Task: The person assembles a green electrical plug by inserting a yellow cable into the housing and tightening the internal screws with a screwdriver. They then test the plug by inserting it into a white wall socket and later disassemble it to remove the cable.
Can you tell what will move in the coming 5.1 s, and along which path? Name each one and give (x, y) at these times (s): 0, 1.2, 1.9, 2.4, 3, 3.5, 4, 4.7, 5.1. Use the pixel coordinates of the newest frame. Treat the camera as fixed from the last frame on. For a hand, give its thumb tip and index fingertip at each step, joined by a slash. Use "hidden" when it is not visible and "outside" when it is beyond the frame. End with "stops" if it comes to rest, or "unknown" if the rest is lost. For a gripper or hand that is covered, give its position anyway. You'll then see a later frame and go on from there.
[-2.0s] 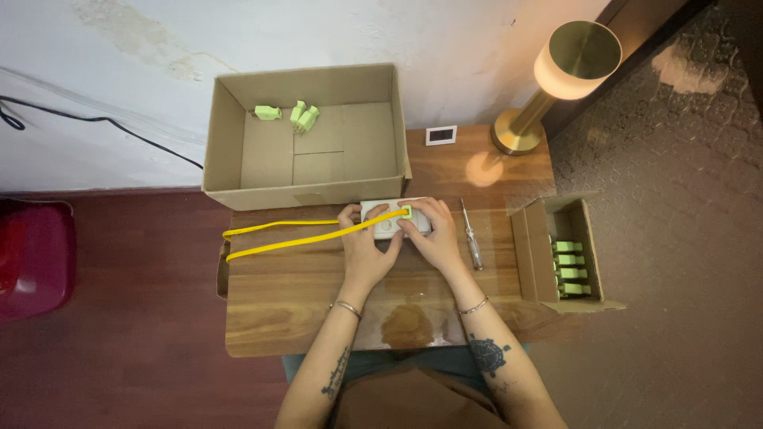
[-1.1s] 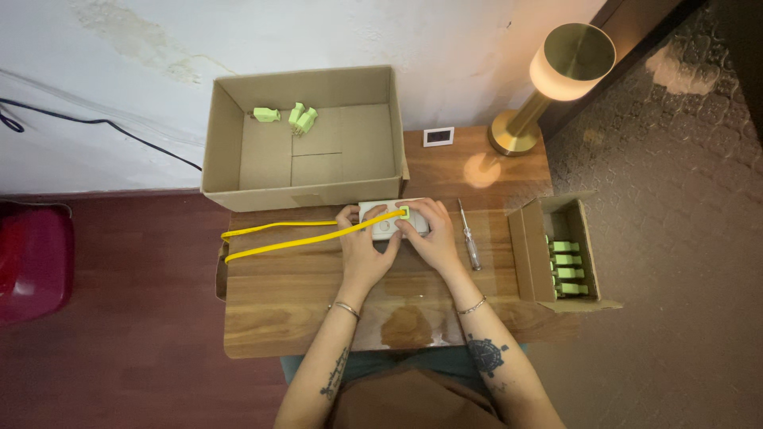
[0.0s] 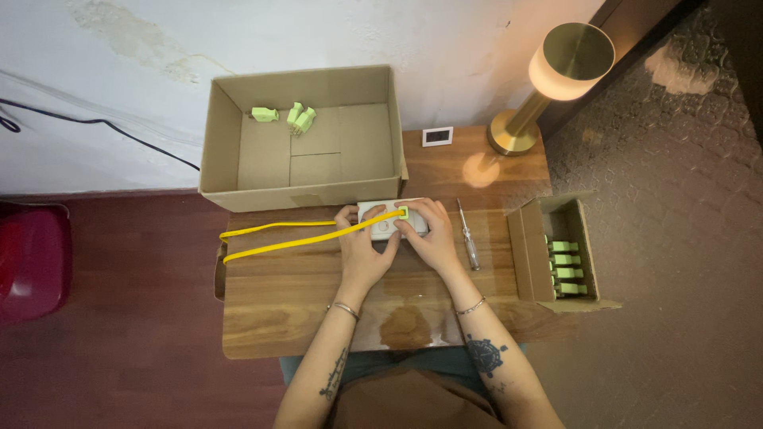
left hand: (401, 234)/(383, 207) (400, 233)/(384, 208) (399, 234)/(384, 215) (399, 233)/(385, 215) (399, 232)/(387, 215) (383, 224)/(374, 208) stops

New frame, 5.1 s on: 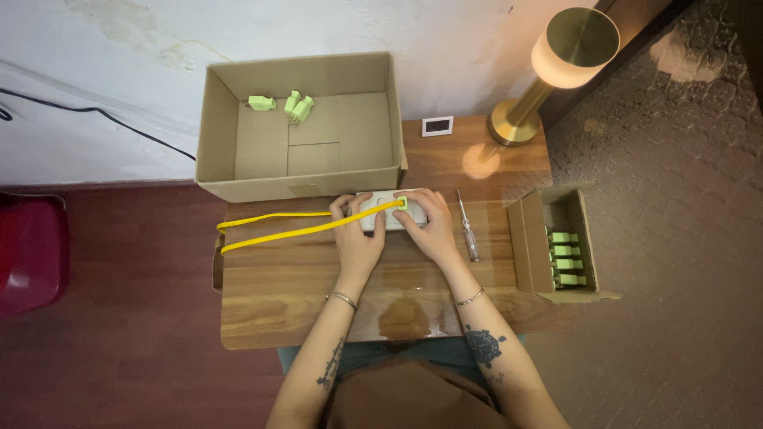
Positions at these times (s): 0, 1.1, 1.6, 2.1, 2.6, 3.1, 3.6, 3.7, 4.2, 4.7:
left hand: (382, 213)/(371, 196) (386, 212)/(367, 192) (389, 213)/(375, 193) (405, 228)/(383, 192) stops

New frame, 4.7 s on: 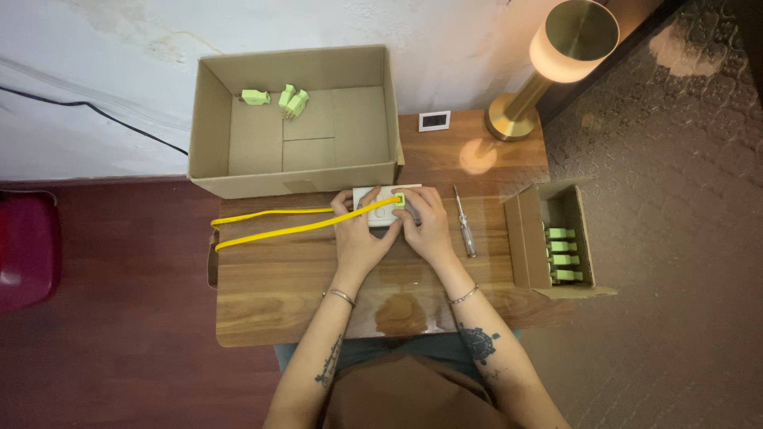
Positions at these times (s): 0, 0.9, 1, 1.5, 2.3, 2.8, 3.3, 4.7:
green plug on yellow cable: (398, 200) (400, 201) (400, 202) (401, 206) (418, 221) (425, 247) stops
yellow cable: (306, 226) (307, 229) (306, 228) (308, 235) (310, 241) (311, 255) stops
clear-handled screwdriver: (464, 223) (464, 223) (464, 223) (464, 223) (464, 223) (464, 223) (462, 212) (444, 217)
left hand: (402, 221)/(378, 188) (402, 224)/(379, 188) (403, 224)/(379, 188) (400, 223)/(378, 189) (426, 267)/(419, 266) (411, 261)/(415, 251) (424, 257)/(420, 243) (426, 257)/(419, 243)
right hand: (394, 209)/(395, 192) (392, 210)/(397, 194) (392, 210)/(397, 194) (397, 212)/(398, 196) (411, 229)/(415, 216) (423, 258)/(422, 251) (462, 241)/(461, 229) (443, 237)/(449, 234)

